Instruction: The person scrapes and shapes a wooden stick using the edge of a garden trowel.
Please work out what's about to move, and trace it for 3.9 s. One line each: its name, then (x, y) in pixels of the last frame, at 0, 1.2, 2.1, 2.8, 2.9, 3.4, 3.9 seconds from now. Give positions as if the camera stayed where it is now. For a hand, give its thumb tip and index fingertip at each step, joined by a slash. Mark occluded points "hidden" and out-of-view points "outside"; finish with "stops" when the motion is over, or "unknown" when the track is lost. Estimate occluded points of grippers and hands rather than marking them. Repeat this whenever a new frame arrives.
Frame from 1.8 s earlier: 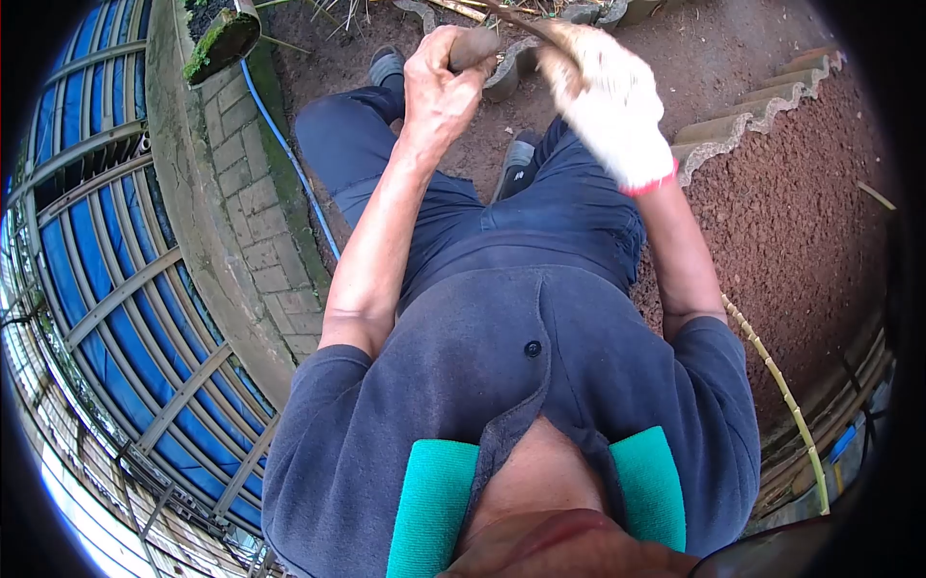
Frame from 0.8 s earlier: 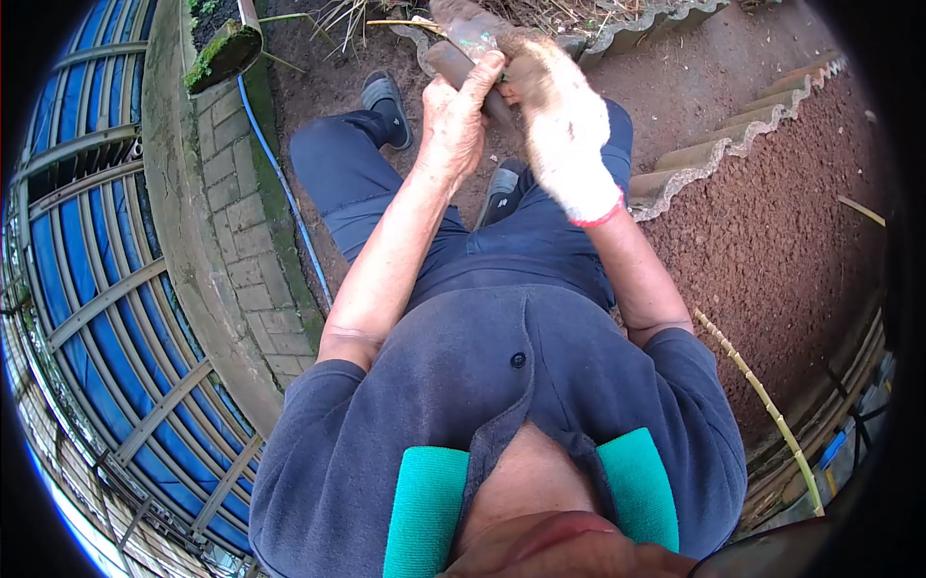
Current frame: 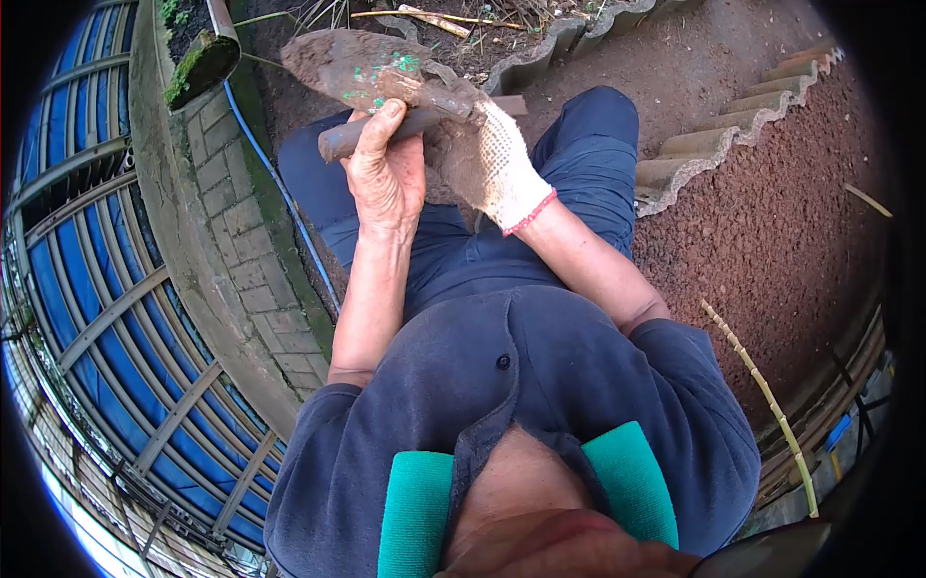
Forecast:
trowel head with green paint: (369, 72) (227, 78) (436, 73) (434, 77) stops
flat knife with dark handle: (412, 123) (528, 83) (465, 84) (457, 91) (459, 94) (449, 84) (446, 73)
left hand: (386, 108)/(377, 80) (228, 97)/(229, 69) (442, 87)/(440, 96) (450, 92)/(441, 88) stops
right hand: (473, 79)/(431, 87) (573, 57)/(549, 55) (479, 111)/(473, 86) (471, 119)/(470, 104) (474, 124)/(475, 109) (462, 111)/(464, 97) (462, 92)/(462, 85)

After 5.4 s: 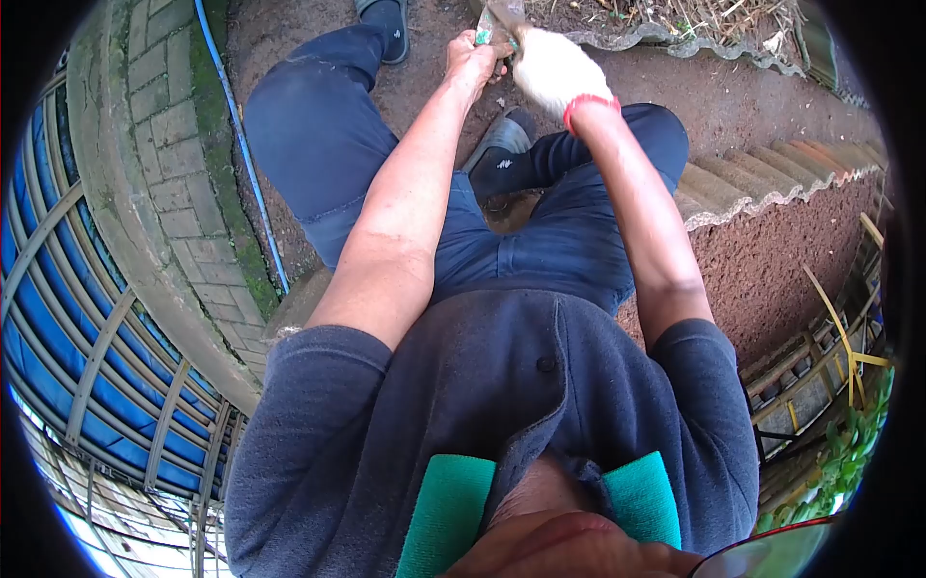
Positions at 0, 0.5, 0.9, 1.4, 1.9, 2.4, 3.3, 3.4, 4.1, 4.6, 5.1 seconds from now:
trowel head with green paint: (493, 27) (500, 21) (500, 25) (487, 23) (486, 21) (490, 18) (508, 18) (502, 21) (500, 19) (489, 16) (744, 203)
flat knife with dark handle: (514, 23) (530, 4) (549, 14) (543, 52) (520, 27) (521, 29) (522, 33) (532, 13) (572, 23) (688, 144) (742, 244)
left hand: (509, 46)/(501, 43) (509, 47)/(499, 41) (496, 49)/(483, 38) (481, 33)/(488, 39) (496, 34)/(493, 42) (492, 35)/(490, 43) (497, 30)/(493, 35) (500, 30)/(493, 35) (492, 33)/(483, 35) (482, 33)/(475, 38) (732, 198)/(726, 198)
right hand: (513, 55)/(524, 45) (533, 31)/(539, 24) (550, 39)/(548, 29) (559, 93)/(557, 64) (537, 72)/(542, 56) (524, 20)/(530, 15) (545, 70)/(549, 57) (537, 41)/(540, 30) (559, 37)/(566, 31) (533, 65)/(542, 56) (728, 246)/(749, 247)

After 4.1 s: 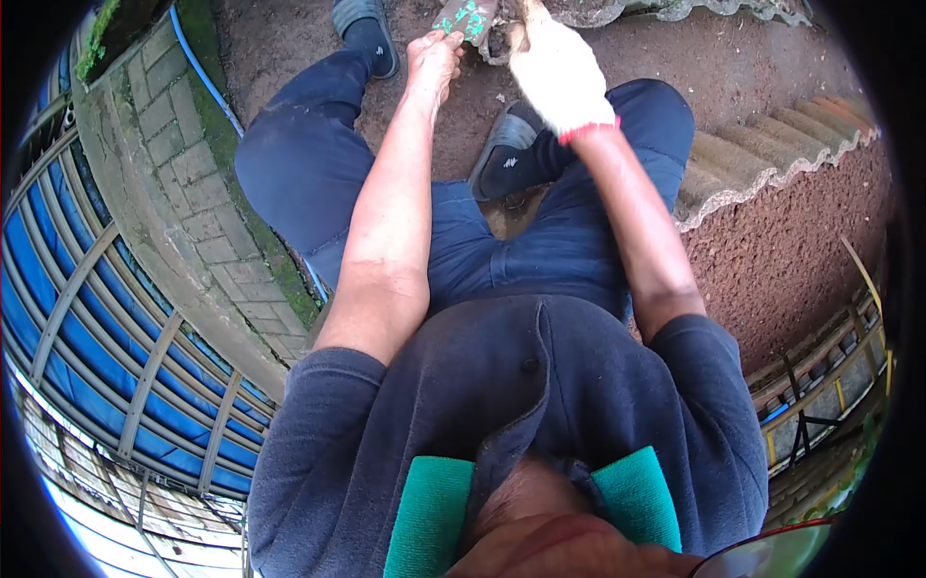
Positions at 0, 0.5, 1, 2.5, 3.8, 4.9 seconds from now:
trowel head with green paint: (466, 19) (454, 18) (762, 178) (732, 199) (762, 203) (708, 198)
flat knife with dark handle: (527, 10) (685, 120) (765, 226) (731, 230) (765, 260) (716, 222)
left hand: (462, 35)/(453, 39) (451, 38)/(445, 44) (746, 174)/(740, 175) (720, 190)/(710, 194) (731, 214)/(722, 210) (699, 200)/(684, 187)
right hand: (515, 30)/(524, 20) (501, 63)/(510, 51) (748, 229)/(773, 228) (712, 250)/(719, 246) (772, 256)/(767, 240) (698, 249)/(705, 252)

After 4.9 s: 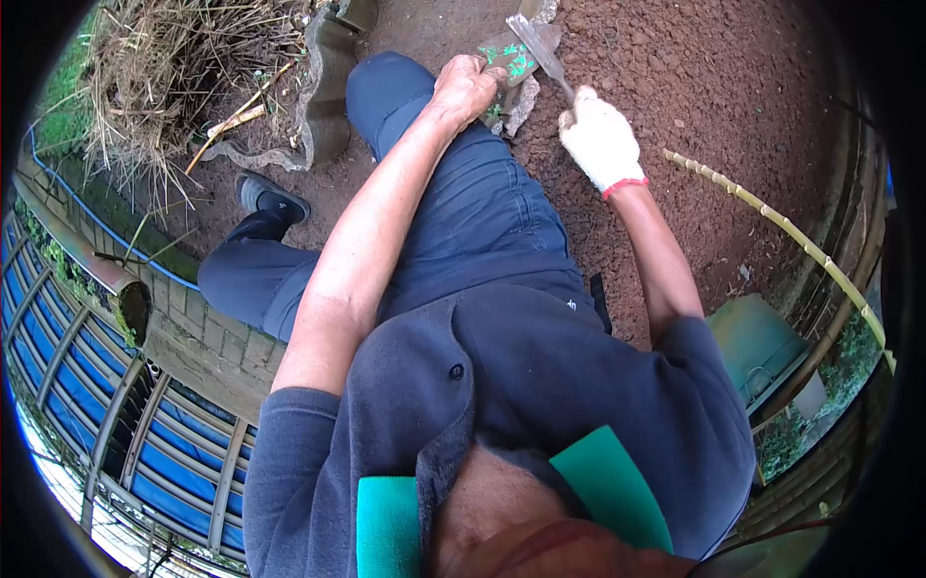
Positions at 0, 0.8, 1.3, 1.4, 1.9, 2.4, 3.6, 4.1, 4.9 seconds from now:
trowel head with green paint: (514, 58) (417, 50) (524, 28) (544, 34) (530, 39) (443, 33) (176, 215) (178, 229) (154, 205)
flat knife with dark handle: (550, 62) (520, 31) (591, 30) (609, 24) (588, 54) (525, 32) hidden (280, 57) (280, 57)
short pale wooden stick: (237, 121) (237, 121) (237, 121) (237, 121) (237, 121) (237, 121) (237, 121) (220, 123) (258, 137)
left hand: (503, 72)/(490, 78) (392, 70)/(450, 94) (509, 54)/(499, 46) (528, 54)/(522, 55) (511, 59)/(497, 64) (433, 85)/(429, 63) (169, 215)/(170, 216) (171, 229)/(174, 227) (145, 235)/(146, 222)
right hand: (566, 103)/(582, 96) (496, 2)/outside (563, 26)/(565, 29) (582, 42)/(588, 51) (569, 97)/(586, 89) (481, 6)/(474, 2) (237, 97)/(243, 79) (234, 123)/(240, 110) (277, 165)/(290, 152)

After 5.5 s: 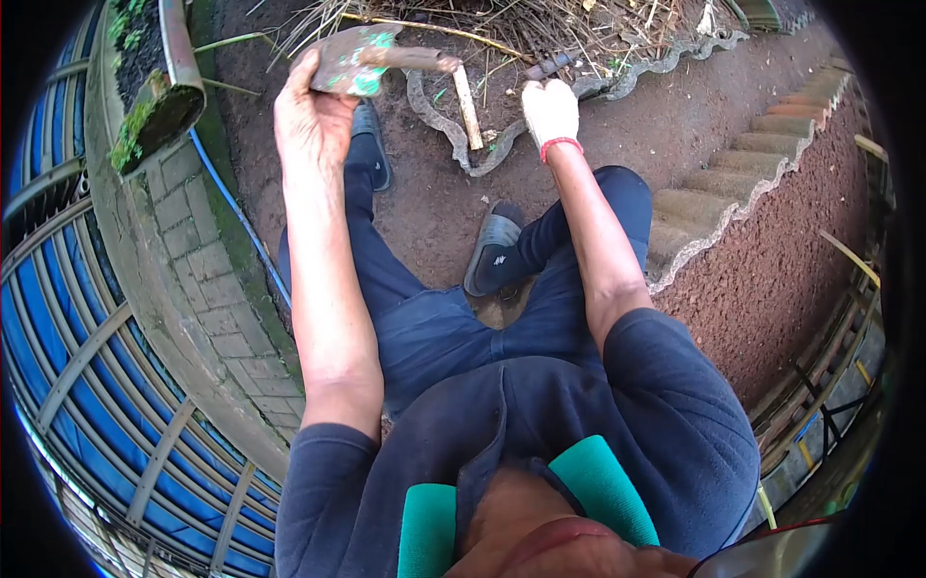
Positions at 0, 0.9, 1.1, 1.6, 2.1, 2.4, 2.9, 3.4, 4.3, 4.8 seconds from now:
trowel head with green paint: (362, 59) (382, 71) (374, 57) (413, 55) (432, 56) (450, 54) (449, 53) (484, 66) (469, 81) (457, 85)
flat knife with dark handle: (547, 66) (539, 182) (520, 185) (502, 148) (591, 113) (540, 112) (696, 215) (581, 123) (523, 171) (508, 185)
left hand: (309, 55)/(323, 44) (362, 44)/(374, 34) (350, 54)/(357, 49) (385, 48)/(396, 45) (397, 53)/(408, 48) (420, 53)/(419, 43) (417, 50)/(422, 44) (465, 24)/(475, 10) (422, 6)/(459, 7) (405, 9)/(441, 17)
right hand: (530, 73)/(537, 84) (550, 220)/(527, 200) (528, 221)/(512, 221) (486, 228)/(519, 191) (537, 203)/(572, 179) (530, 192)/(560, 171) (563, 216)/(599, 205) (547, 196)/(572, 174) (538, 238)/(536, 218) (523, 252)/(520, 221)

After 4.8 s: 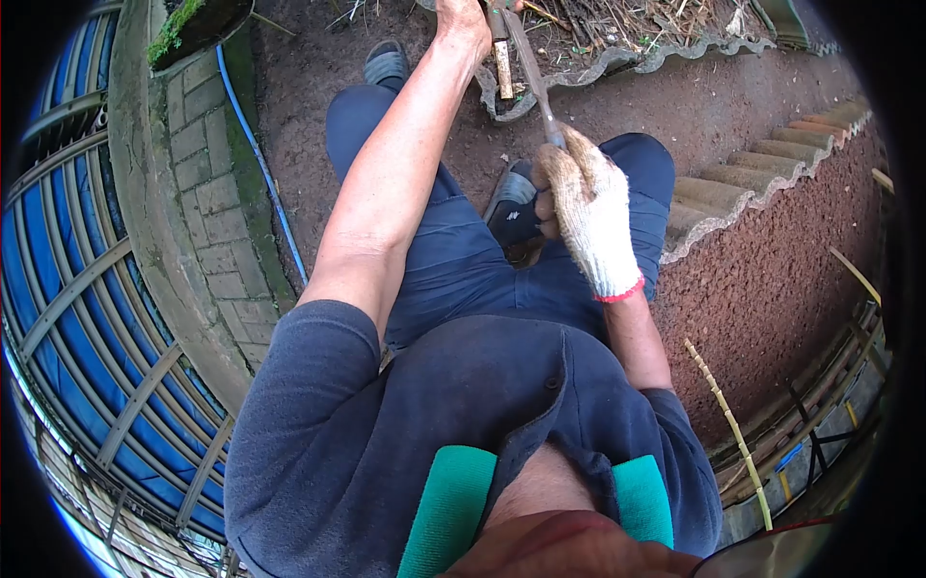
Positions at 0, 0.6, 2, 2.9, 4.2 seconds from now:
trowel head with green paint: (498, 14) (553, 50) (474, 43) (416, 21) (551, 80)
flat knife with dark handle: (540, 94) (599, 121) (520, 57) (507, 52) (507, 52)
long thin yellowish stick: (538, 12) (538, 12) (538, 12) hidden (763, 298)
left hand: outside (552, 34)/(558, 40) (510, 31)/(489, 22) (411, 8)/(404, 9) (552, 90)/(575, 60)
right hand: (550, 156)/(548, 136) (624, 208)/(618, 199) (512, 44)/(508, 54) outside (754, 253)/(770, 214)

